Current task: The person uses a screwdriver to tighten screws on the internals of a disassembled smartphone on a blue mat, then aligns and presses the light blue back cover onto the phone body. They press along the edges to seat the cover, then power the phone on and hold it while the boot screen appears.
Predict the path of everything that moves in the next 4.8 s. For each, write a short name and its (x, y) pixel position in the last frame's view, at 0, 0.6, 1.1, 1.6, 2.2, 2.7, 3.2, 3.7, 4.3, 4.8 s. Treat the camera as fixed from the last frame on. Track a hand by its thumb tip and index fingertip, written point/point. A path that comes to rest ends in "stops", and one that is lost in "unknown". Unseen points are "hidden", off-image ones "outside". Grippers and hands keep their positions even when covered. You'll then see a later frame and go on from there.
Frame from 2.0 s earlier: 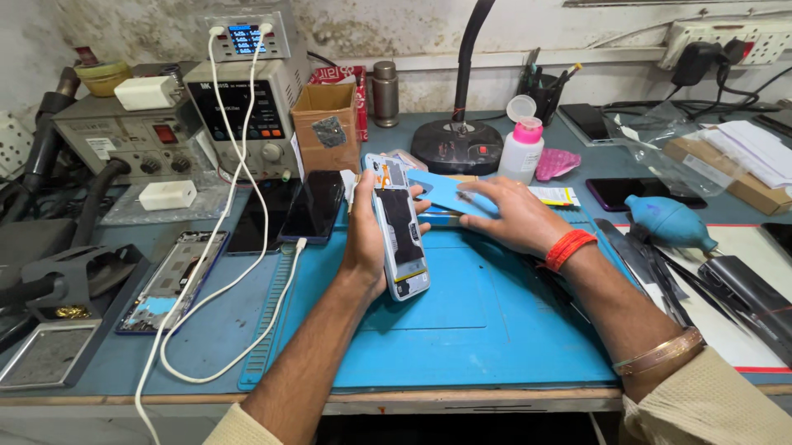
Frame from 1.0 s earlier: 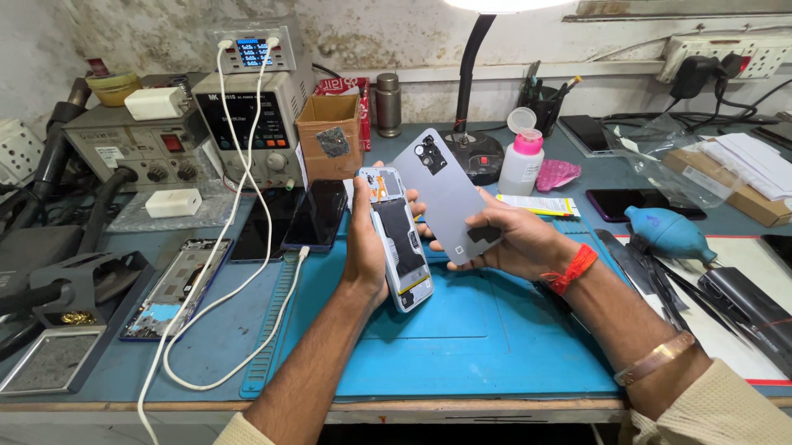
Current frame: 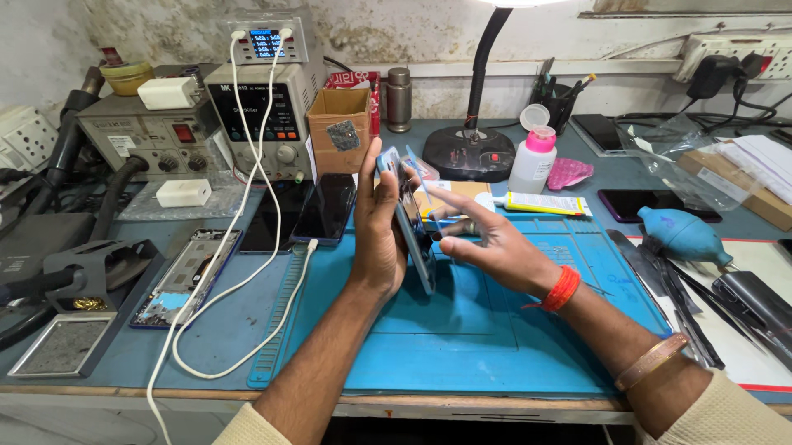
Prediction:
smartphone body: (406, 222) (415, 227) (413, 231) (409, 230) (431, 236) (431, 236) (443, 243) (443, 245) stops
light blue phone back cover: (415, 219) (425, 226) (425, 224) (417, 230) (436, 235) (435, 236) (445, 244) (444, 250) stops
left hand: (382, 174)/(379, 138) (407, 184)/(397, 147) (408, 185)/(401, 145) (395, 185)/(413, 173) (402, 188)/(431, 168) (402, 188)/(430, 192) (416, 199)/(444, 202) (452, 213)/(445, 200) (463, 222)/(453, 210) (456, 217)/(448, 210)
right hand: (442, 248)/(431, 190) (429, 260)/(423, 194) (422, 264)/(422, 186) (423, 255)/(423, 181) (450, 218)/(463, 155) (455, 215)/(467, 159) (486, 201)/(470, 189) (475, 213)/(466, 202) (480, 219)/(463, 205) (488, 215)/(473, 201)

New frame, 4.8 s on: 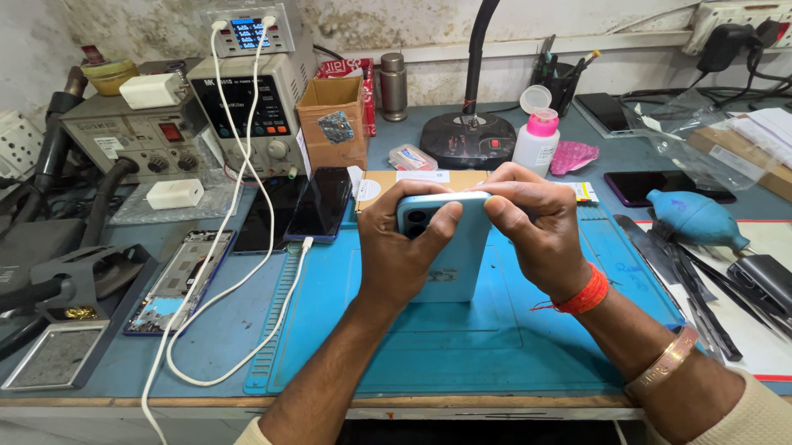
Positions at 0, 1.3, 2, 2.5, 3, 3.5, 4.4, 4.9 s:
smartphone body: (444, 244) (447, 227) (442, 221) (431, 221) (402, 206) (396, 197) (448, 243) (433, 231)
light blue phone back cover: (445, 247) (448, 228) (442, 221) (431, 221) (402, 206) (396, 195) (457, 243) (440, 230)
left hand: (455, 208)/(447, 200) (430, 181)/(441, 162) (435, 183)/(440, 163) (419, 180)/(425, 166) (367, 170)/(381, 158) (353, 164)/(372, 149) (432, 195)/(477, 219) (407, 185)/(462, 198)
right hand: (489, 204)/(473, 190) (486, 175)/(468, 171) (479, 180)/(462, 180) (466, 219)/(454, 204) (451, 239)/(434, 229) (446, 239)/(426, 209) (443, 217)/(453, 159) (426, 259)/(452, 155)

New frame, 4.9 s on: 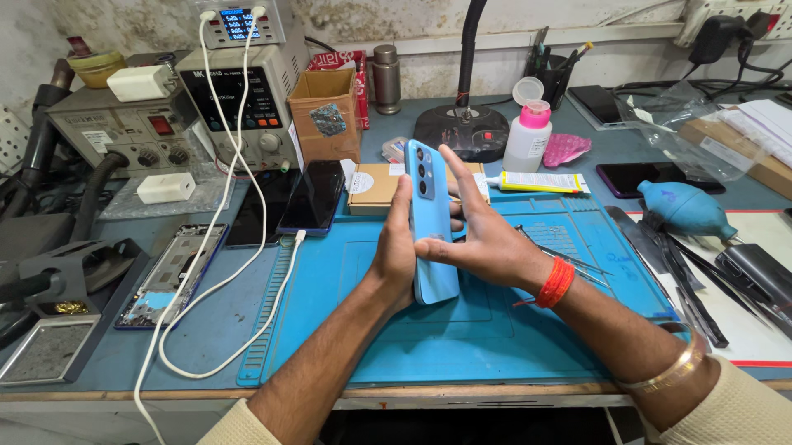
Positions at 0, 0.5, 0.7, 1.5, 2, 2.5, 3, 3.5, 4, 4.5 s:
smartphone body: (427, 224) (402, 207) (384, 201) (358, 193) (372, 179) (374, 176) (394, 179) (379, 171) (386, 173) (389, 175)
light blue phone back cover: (433, 222) (403, 206) (384, 200) (358, 192) (372, 178) (374, 175) (394, 178) (379, 169) (386, 172) (389, 174)
left hand: (400, 178)/(456, 191) (359, 173)/(423, 175) (330, 175)/(391, 158) (310, 168)/(362, 148) (402, 179)/(391, 158) (412, 179)/(406, 155) (434, 196)/(430, 168) (419, 181)/(415, 153) (426, 190)/(422, 156) (420, 189)/(420, 160)
right hand: (420, 251)/(445, 147) (405, 277)/(428, 159) (408, 275)/(426, 168) (424, 230)/(412, 201) (445, 206)/(429, 192) (454, 199)/(446, 208) (454, 198)/(468, 222) (460, 202)/(445, 196) (461, 205)/(455, 210) (458, 204)/(460, 214)

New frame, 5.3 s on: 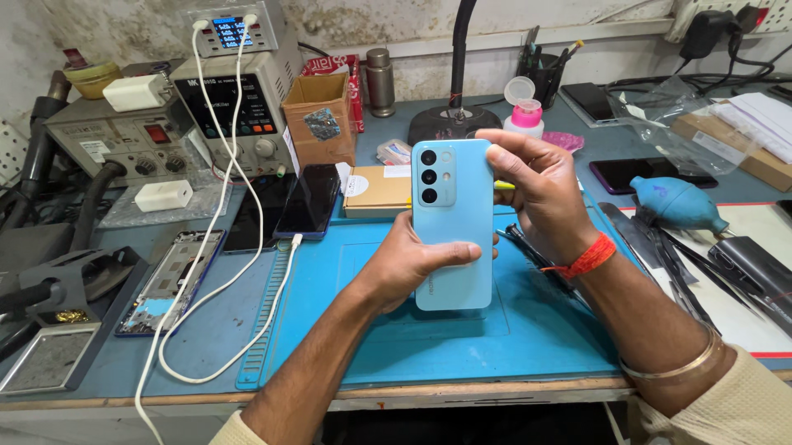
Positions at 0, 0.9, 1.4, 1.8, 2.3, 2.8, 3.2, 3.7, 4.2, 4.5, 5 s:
smartphone body: (453, 225) (450, 230) (448, 228) (442, 215) (429, 202) (435, 200) (443, 198) (451, 188) (464, 184) stops
left hand: (475, 249)/(483, 226) (459, 242)/(451, 167) (437, 195)/(463, 184) (447, 195)/(410, 139) (437, 198)/(381, 139) (429, 189)/(389, 136) (442, 200)/(401, 134) (428, 189)/(400, 148) (425, 187)/(432, 170) stops
right hand: (496, 152)/(480, 137) (469, 176)/(466, 150) (462, 186)/(461, 162) (454, 193)/(437, 174) (445, 206)/(425, 178) (450, 200)/(425, 181) (466, 188)/(428, 185) (483, 171)/(425, 190) (506, 160)/(429, 183) stops

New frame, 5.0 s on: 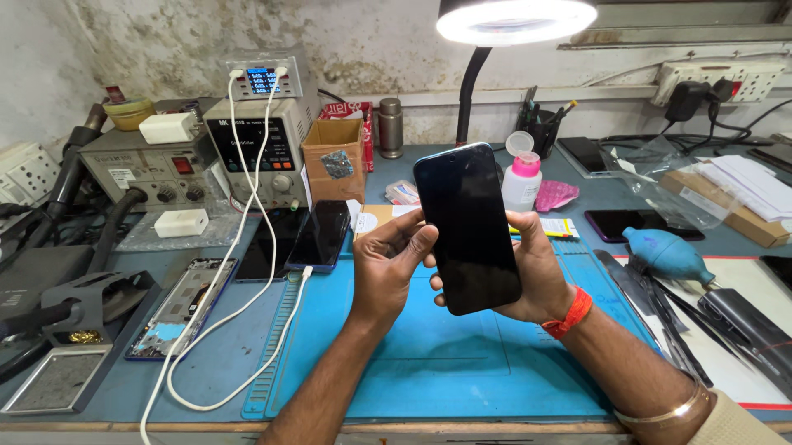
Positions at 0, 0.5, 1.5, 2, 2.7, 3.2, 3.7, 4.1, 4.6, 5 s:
smartphone body: (468, 229) (467, 233) (464, 235) (452, 234) (440, 244) (441, 245) (441, 245) (443, 248) (439, 274) (438, 275)
left hand: (432, 231)/(434, 209) (433, 231)/(435, 210) (430, 227)/(437, 217) (419, 225)/(427, 217) (413, 228)/(422, 221) (407, 224)/(423, 218) (408, 223)/(424, 217) (410, 224)/(424, 215) (419, 224)/(416, 206) (426, 220)/(424, 212)
right hand: (508, 208)/(435, 226) (505, 210)/(435, 229) (495, 213)/(432, 230) (488, 207)/(429, 221) (475, 218)/(448, 229) (476, 217)/(450, 228) (475, 216)/(450, 228) (477, 216)/(452, 230) (467, 231)/(446, 248) (465, 233)/(451, 256)

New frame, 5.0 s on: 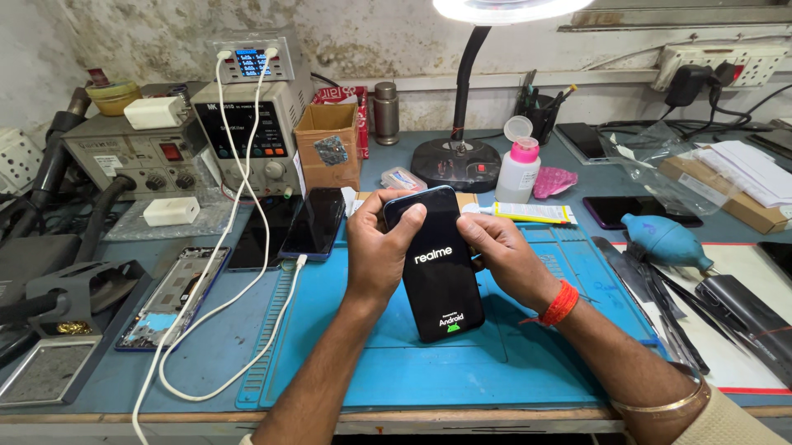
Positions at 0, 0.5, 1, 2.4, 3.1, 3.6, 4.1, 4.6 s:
smartphone body: (434, 263) (437, 263) (438, 263) (454, 256) (422, 212) (425, 227) (452, 245) (448, 254)
left hand: (422, 207)/(420, 199) (402, 179)/(418, 200) (395, 180)/(420, 199) (437, 222)/(437, 212) (409, 204)/(409, 193) (443, 223)/(401, 184) (459, 236)/(474, 204) (454, 235)/(476, 210)
right hand: (462, 221)/(448, 244) (464, 221)/(446, 243) (462, 219)/(447, 242) (474, 207)/(450, 223) (456, 233)/(435, 236) (452, 250)/(446, 249) (463, 240)/(482, 167) (498, 196)/(483, 185)

